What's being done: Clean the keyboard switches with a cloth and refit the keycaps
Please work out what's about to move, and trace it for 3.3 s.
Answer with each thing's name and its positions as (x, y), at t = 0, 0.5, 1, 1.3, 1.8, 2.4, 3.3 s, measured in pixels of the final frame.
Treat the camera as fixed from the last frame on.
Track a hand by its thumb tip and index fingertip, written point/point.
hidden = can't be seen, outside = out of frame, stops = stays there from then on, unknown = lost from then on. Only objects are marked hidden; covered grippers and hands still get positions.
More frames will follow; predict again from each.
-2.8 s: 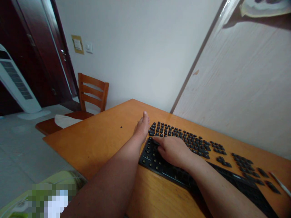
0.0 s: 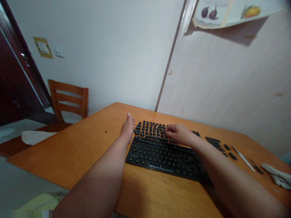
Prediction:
small black keycap: hidden hidden (147, 121) (145, 122) (145, 121) (145, 122) (151, 129)
right hand: (168, 134)/(167, 136) (156, 125)/(156, 127) (147, 121)/(147, 122) (146, 122)/(145, 121) (146, 122)/(145, 121) (145, 122)/(145, 123) (148, 130)/(150, 132)

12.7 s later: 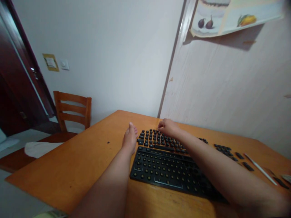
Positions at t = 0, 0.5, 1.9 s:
right hand: (160, 129)/(159, 129) (154, 128)/(153, 129) (152, 129)/(151, 129)

